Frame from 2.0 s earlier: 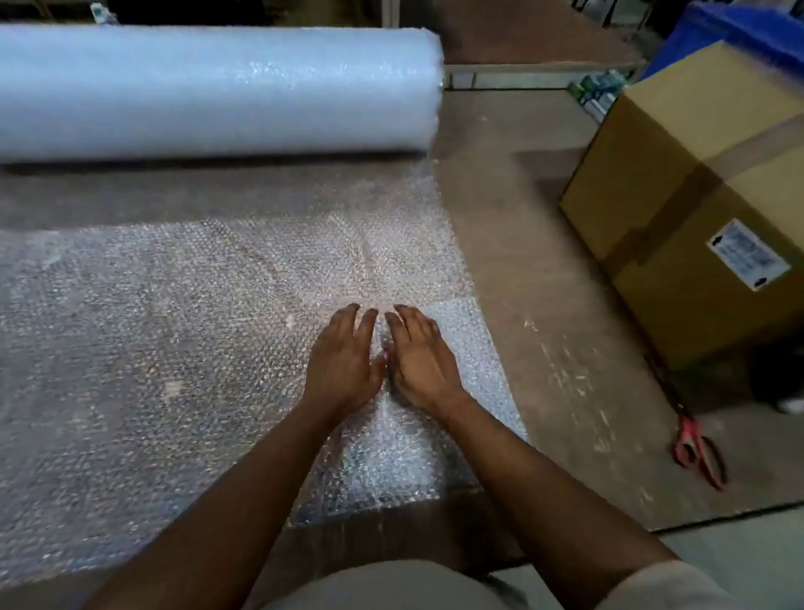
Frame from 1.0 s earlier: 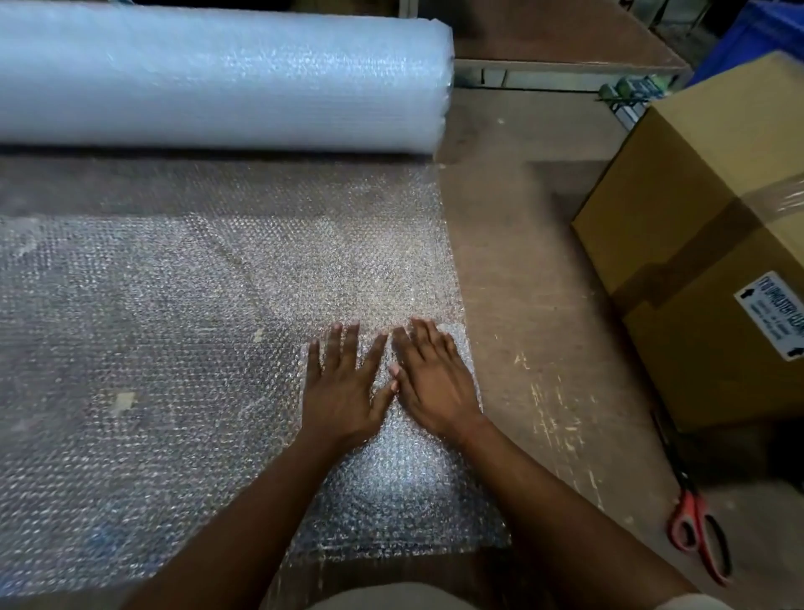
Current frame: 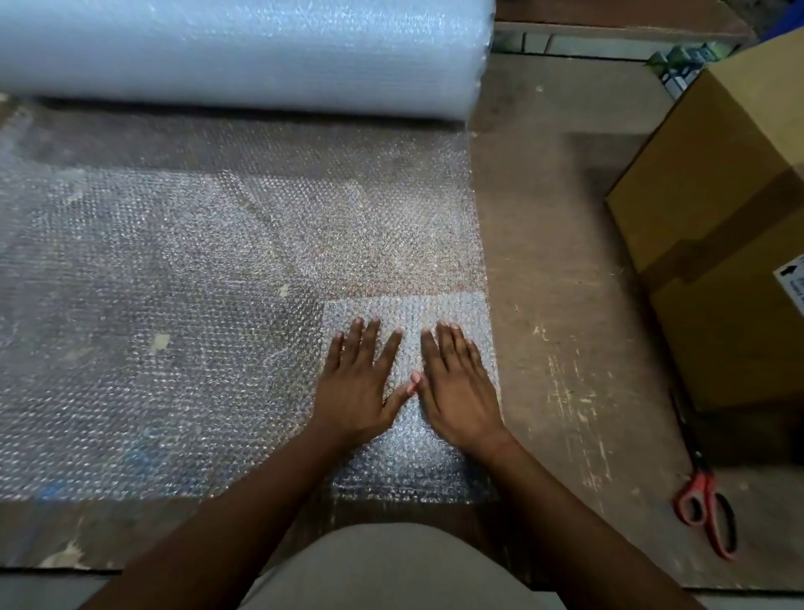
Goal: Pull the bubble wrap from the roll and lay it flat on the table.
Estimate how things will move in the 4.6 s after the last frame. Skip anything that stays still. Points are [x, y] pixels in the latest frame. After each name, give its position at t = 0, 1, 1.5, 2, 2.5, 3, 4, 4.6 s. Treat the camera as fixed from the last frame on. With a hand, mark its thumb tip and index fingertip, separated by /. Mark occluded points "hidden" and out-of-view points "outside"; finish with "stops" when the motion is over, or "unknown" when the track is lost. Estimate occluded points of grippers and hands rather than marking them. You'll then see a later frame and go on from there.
small rectangular bubble wrap piece: [407, 390] [407, 389] [407, 388] [406, 389] [412, 389] [423, 382] stops
left hand: [409, 378]/[392, 327] [419, 439]/[414, 384] [419, 408]/[406, 353] [402, 371]/[381, 320] [361, 386]/[347, 338] [281, 405]/[260, 353] [175, 371]/[162, 320] [158, 358]/[140, 313]
right hand: [421, 370]/[430, 329] [432, 423]/[441, 375] [438, 394]/[454, 349] [423, 344]/[440, 307] [374, 371]/[390, 327] [316, 394]/[340, 346] [248, 326]/[286, 292] [244, 317]/[284, 283]

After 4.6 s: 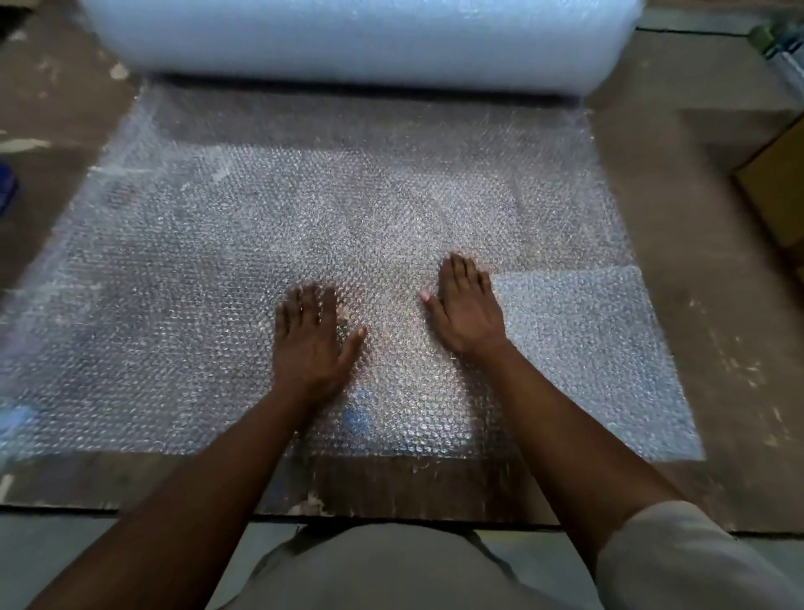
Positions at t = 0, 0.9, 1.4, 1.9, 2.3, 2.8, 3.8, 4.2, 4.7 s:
left hand: [359, 328]/[326, 286] [409, 366]/[395, 316] [352, 368]/[325, 320] [273, 366]/[257, 314] [223, 369]/[213, 320] [183, 353]/[164, 310] [55, 351]/[41, 307] [33, 375]/[27, 324] [28, 386]/[20, 339]
right hand: [427, 290]/[451, 258] [430, 380]/[440, 330] [386, 372]/[405, 320] [307, 371]/[331, 323] [251, 359]/[282, 317] [221, 357]/[252, 311] [69, 358]/[99, 309] [15, 380]/[45, 327] [7, 398]/[38, 342]

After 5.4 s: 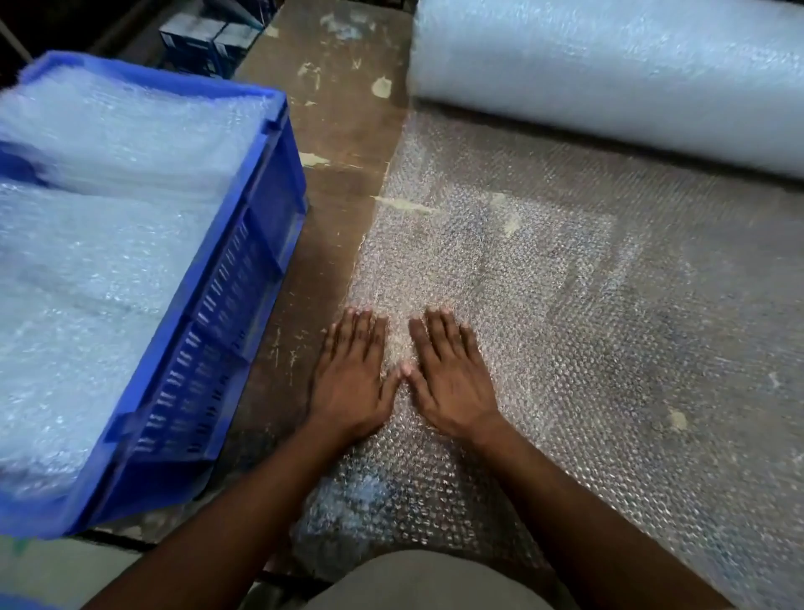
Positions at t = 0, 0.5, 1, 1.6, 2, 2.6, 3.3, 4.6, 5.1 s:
left hand: [396, 363]/[378, 314] [426, 284]/[413, 242] [442, 230]/[431, 195] [446, 197]/[433, 166] [458, 173]/[455, 142] [466, 150]/[450, 116] [472, 140]/[469, 110] [513, 242]/[504, 205] [599, 253]/[578, 212]
right hand: [408, 363]/[421, 317] [441, 283]/[460, 248] [452, 225]/[471, 198] [456, 194]/[474, 170] [465, 171]/[477, 149] [474, 155]/[487, 133] [480, 143]/[494, 122] [566, 247]/[591, 225] [606, 247]/[626, 221]

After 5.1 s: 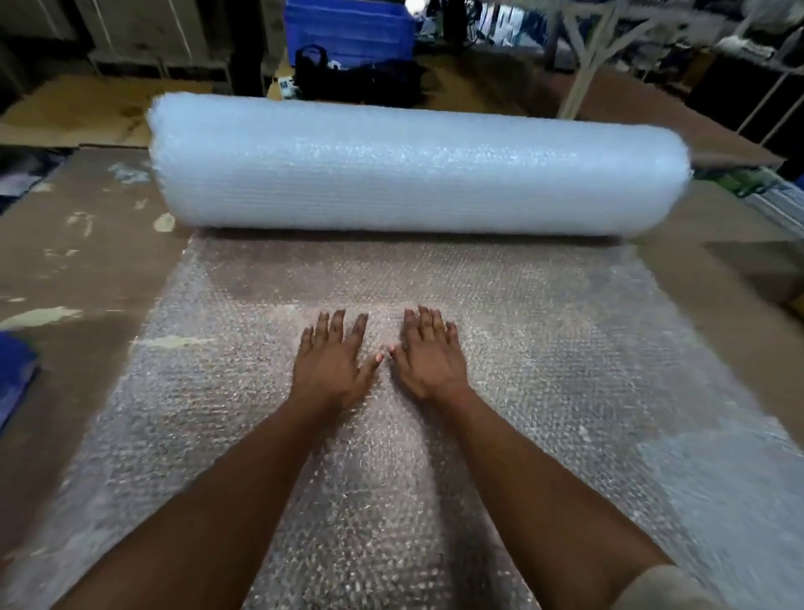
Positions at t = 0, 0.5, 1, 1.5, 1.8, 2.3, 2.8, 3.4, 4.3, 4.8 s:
left hand: [380, 351]/[360, 311] [405, 320]/[381, 287] [415, 293]/[387, 265] [424, 274]/[403, 250] [423, 272]/[406, 249] [450, 262]/[420, 238] [487, 277]/[455, 242] [520, 282]/[489, 253] [576, 289]/[551, 255] [582, 283]/[556, 252]
right hand: [393, 341]/[413, 308] [413, 314]/[422, 281] [426, 289]/[431, 258] [425, 272]/[425, 250] [425, 271]/[423, 248] [449, 258]/[450, 236] [488, 258]/[495, 239] [534, 261]/[544, 244] [574, 263]/[586, 248] [595, 263]/[609, 249]

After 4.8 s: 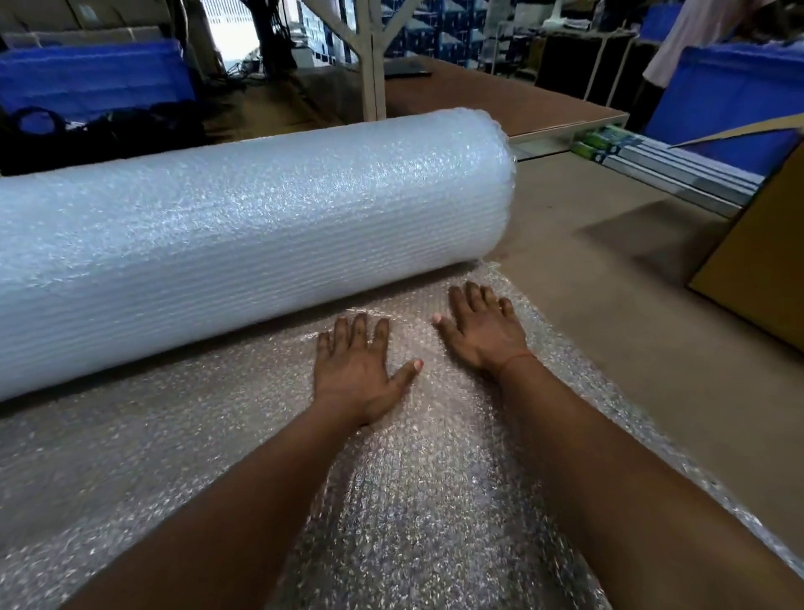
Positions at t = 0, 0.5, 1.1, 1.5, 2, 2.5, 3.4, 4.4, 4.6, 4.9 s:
left hand: [420, 358]/[383, 313] [442, 340]/[408, 298] [487, 387]/[447, 329] [517, 444]/[477, 375] [538, 512]/[493, 426] [542, 512]/[491, 422] [570, 508]/[498, 441] [560, 462]/[491, 413] [577, 467]/[509, 413] [569, 474]/[497, 419]
right hand: [438, 313]/[456, 283] [444, 301]/[458, 274] [483, 341]/[495, 301] [519, 398]/[532, 351] [532, 452]/[542, 397] [541, 457]/[546, 400] [574, 478]/[551, 412] [566, 436]/[543, 378] [565, 440]/[543, 379] [567, 462]/[541, 395]

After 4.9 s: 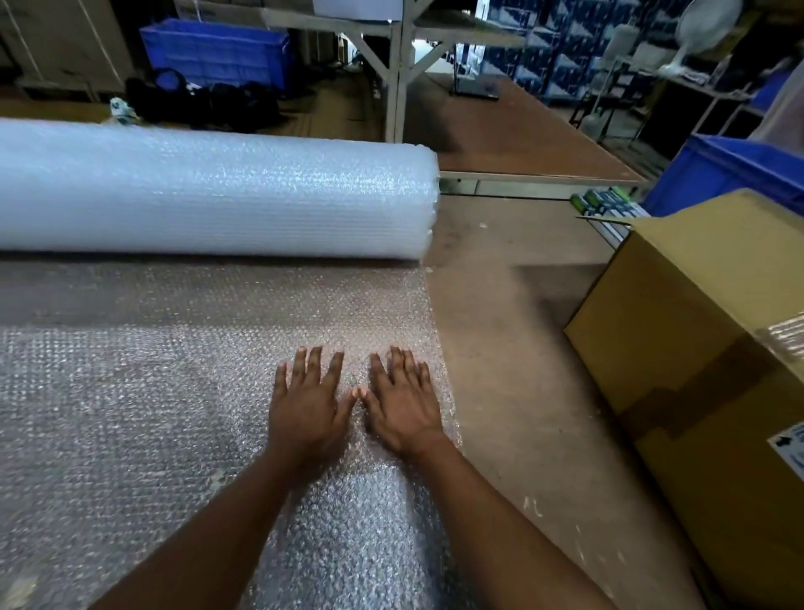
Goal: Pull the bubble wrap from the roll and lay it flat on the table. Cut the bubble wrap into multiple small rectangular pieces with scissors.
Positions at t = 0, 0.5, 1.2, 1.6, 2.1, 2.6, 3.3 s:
left hand: [354, 387]/[336, 348] [296, 421]/[271, 382] [189, 604]/[161, 529] outside/[98, 574] outside outside outside
right hand: [363, 385]/[377, 348] [319, 422]/[335, 376] outside/[297, 528] [309, 599]/[335, 524] outside/[392, 543] outside/[404, 599] outside/[470, 605]

